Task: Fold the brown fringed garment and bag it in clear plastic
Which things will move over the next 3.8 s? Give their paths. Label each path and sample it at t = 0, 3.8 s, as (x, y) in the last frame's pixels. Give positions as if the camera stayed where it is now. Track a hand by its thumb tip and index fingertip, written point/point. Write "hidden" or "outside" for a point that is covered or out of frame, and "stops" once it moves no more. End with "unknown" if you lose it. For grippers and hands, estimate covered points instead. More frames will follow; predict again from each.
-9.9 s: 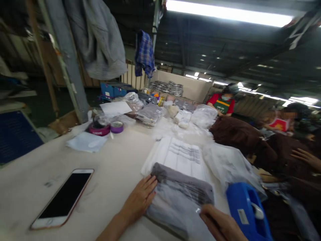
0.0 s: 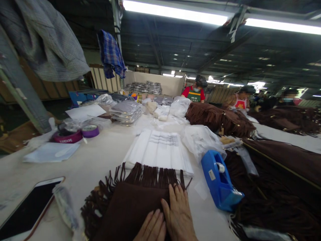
brown fringed garment: (138, 209) (151, 201)
left hand: (158, 237)/(164, 225) (121, 174)/(118, 185)
right hand: (163, 200)/(169, 187) (186, 187)/(182, 194)

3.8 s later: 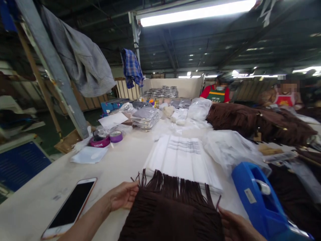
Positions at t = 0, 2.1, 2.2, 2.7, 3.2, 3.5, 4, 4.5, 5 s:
brown fringed garment: (173, 214) (172, 228) (169, 209) stops
left hand: (143, 183)/(140, 193) (138, 204)/(147, 195) (144, 188)/(151, 184) (167, 168)/(168, 168) (169, 173)/(169, 166) (171, 173)/(170, 167) (185, 178)/(183, 171) (182, 170)/(182, 173) (180, 166)/(181, 169)

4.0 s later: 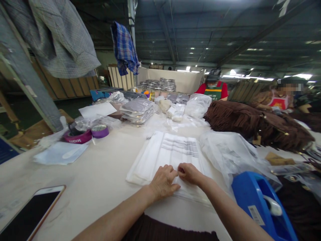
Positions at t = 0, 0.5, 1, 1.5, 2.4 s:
clear plastic bag with printed text: (175, 161) (174, 160) (175, 160) (176, 163) (173, 173)
left hand: (178, 187)/(176, 178) (175, 177)/(176, 180) (174, 172)/(174, 175) (162, 178)/(163, 177) (127, 174)/(124, 176)
right hand: (176, 173)/(179, 173) (175, 172)/(178, 173) (177, 169)/(180, 175) (193, 186)/(190, 192) (217, 208)/(218, 201)

